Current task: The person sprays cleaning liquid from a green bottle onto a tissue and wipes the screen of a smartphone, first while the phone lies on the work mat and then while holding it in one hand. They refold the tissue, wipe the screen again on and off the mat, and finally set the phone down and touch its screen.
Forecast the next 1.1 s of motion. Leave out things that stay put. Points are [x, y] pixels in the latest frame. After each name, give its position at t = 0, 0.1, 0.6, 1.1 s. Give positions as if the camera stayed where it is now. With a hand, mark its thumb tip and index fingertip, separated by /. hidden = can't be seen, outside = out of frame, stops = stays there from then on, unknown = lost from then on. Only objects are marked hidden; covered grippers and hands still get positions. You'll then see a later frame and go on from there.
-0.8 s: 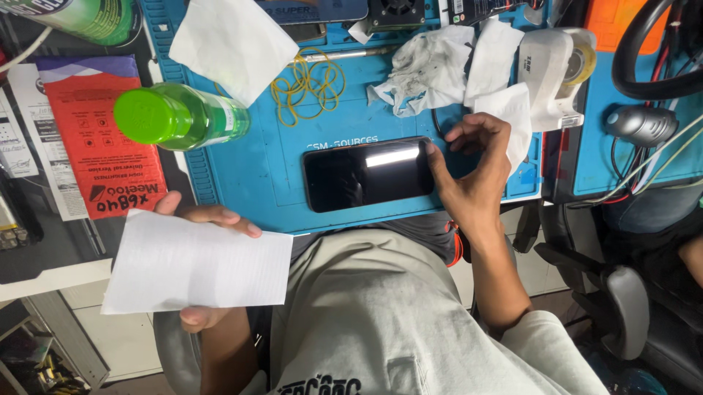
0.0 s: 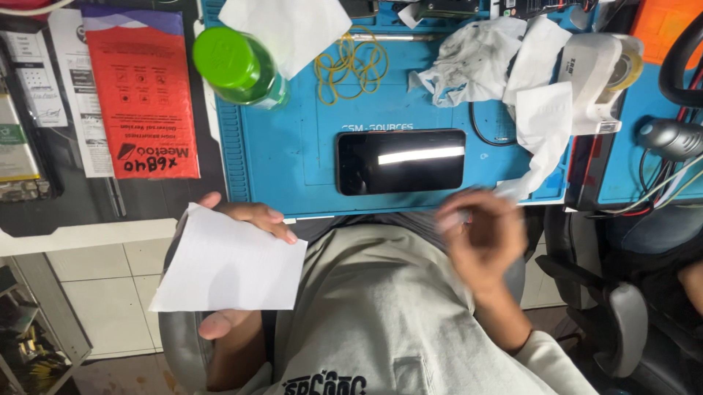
white rectangular paper sheet: [231, 263] [237, 269] [230, 292] [229, 262]
left hand: [205, 343]/[210, 195] [213, 349]/[212, 198] [219, 362]/[202, 226] [208, 323]/[204, 204]
right hand: [442, 214]/[463, 197] [366, 286]/[381, 219] [304, 315]/[304, 235] [406, 147]/[418, 92]

